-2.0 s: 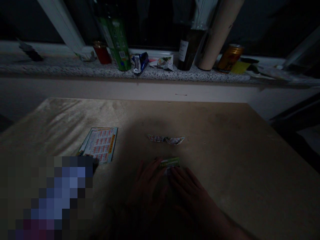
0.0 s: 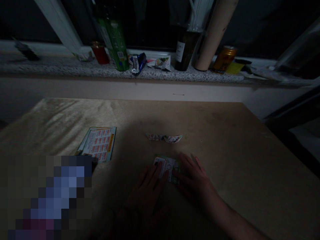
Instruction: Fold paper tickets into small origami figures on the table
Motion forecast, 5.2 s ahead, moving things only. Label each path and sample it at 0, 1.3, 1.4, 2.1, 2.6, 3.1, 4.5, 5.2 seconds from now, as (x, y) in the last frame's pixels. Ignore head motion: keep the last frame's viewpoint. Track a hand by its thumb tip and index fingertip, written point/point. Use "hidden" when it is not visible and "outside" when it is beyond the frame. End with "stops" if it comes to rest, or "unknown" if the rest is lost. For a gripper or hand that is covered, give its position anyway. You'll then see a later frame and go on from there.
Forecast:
left hand: (167, 202)/(170, 172) (170, 210)/(167, 174) (170, 208)/(167, 173) (171, 211)/(169, 174) (171, 211)/(167, 174) (172, 211)/(170, 173) (174, 209)/(171, 176) (176, 217)/(171, 176)
right hand: (181, 182)/(173, 173) (167, 163)/(171, 165) (168, 163)/(171, 165) (169, 161)/(171, 161) (169, 161)/(170, 160) (169, 160)/(171, 162) (176, 193)/(168, 175) (180, 187)/(171, 172)

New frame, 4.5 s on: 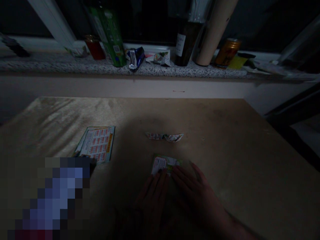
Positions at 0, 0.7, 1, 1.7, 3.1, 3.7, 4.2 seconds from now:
green and white paper ticket: (166, 166) (165, 165) (165, 165) (165, 164) (166, 168) (172, 171) (172, 172)
left hand: (176, 210)/(172, 176) (178, 217)/(173, 177) (180, 217)/(172, 180) (184, 215)/(174, 175) (167, 184)/(175, 176) (159, 168)/(164, 160) (163, 169)/(166, 159)
right hand: (178, 193)/(170, 175) (181, 187)/(172, 172) (182, 186)/(172, 172) (184, 183)/(176, 172) (183, 184)/(176, 179) (186, 175)/(183, 177) (178, 169)/(187, 180)

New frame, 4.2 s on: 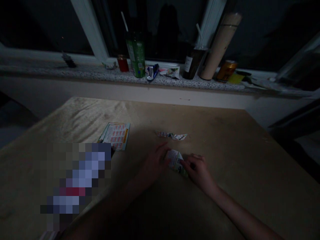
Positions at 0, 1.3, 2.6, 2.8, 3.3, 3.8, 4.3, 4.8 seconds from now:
green and white paper ticket: (177, 162) (174, 161) (171, 160) (171, 157) (170, 156) (170, 156) (170, 157) (173, 157)
left hand: (169, 158)/(172, 150) (174, 183)/(180, 166) (168, 169)/(170, 150) (175, 184)/(176, 161) (176, 190)/(175, 161) (178, 192)/(175, 161) (177, 195)/(174, 164) (176, 197)/(176, 163)
right hand: (181, 160)/(189, 171) (182, 172)/(177, 167) (175, 160)/(174, 162) (176, 161)/(175, 162) (175, 161)/(174, 162) (176, 161)/(174, 161) (176, 162)/(172, 159) (182, 174)/(177, 164)

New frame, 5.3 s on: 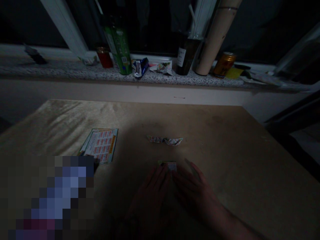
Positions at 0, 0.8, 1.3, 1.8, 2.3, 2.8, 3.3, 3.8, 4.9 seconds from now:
green and white paper ticket: (169, 167) (168, 165) (167, 167) (167, 168) (167, 168) (169, 168) (169, 170) (168, 173) (168, 176)
left hand: (174, 211)/(173, 174) (173, 202)/(169, 168) (168, 195)/(171, 175) (168, 197)/(169, 176) (174, 202)/(169, 177) (172, 205)/(171, 173) (168, 193)/(170, 170) (167, 181)/(167, 172) (159, 174)/(165, 168)
right hand: (177, 191)/(170, 181) (176, 192)/(167, 175) (177, 193)/(166, 176) (180, 190)/(171, 177) (182, 189)/(173, 179) (182, 184)/(173, 173) (178, 189)/(170, 175) (178, 199)/(168, 191) (177, 194)/(169, 184)

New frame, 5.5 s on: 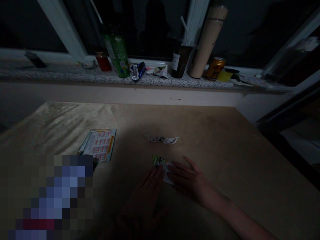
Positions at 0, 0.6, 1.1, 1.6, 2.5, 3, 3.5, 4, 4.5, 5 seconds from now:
left hand: (165, 205)/(165, 174) (163, 213)/(167, 176) (164, 215)/(167, 175) (164, 217)/(166, 176) (168, 215)/(167, 176) (164, 216)/(165, 178) (168, 217)/(167, 180) (169, 218)/(166, 180) (167, 218)/(168, 180) (167, 217)/(168, 177)
right hand: (175, 185)/(167, 177) (173, 179)/(169, 176) (167, 165)/(169, 166) (165, 163)/(167, 163) (172, 185)/(164, 173) (173, 190)/(165, 174) (173, 189)/(166, 176) (177, 182)/(170, 173) (178, 181)/(172, 169) (178, 180)/(174, 167)

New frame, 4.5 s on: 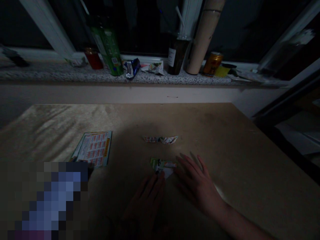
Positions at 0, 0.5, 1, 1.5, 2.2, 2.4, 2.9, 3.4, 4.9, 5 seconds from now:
green and white paper ticket: (163, 167) (163, 166) (165, 166) (166, 169) (162, 175) (163, 175) stops
left hand: (170, 221)/(169, 182) (170, 220)/(169, 179) (163, 207)/(165, 178) (157, 191)/(160, 169) (149, 182)/(162, 169) (147, 182)/(162, 173) (163, 188)/(166, 173) (162, 180)/(164, 172) stops
right hand: (180, 182)/(173, 170) (180, 181)/(175, 168) (181, 184)/(173, 171) (176, 201)/(169, 189) (178, 190)/(168, 179) (176, 187)/(168, 180) (175, 184)/(169, 181) (172, 187)/(170, 182) (169, 178)/(172, 174) (167, 178)/(171, 173)

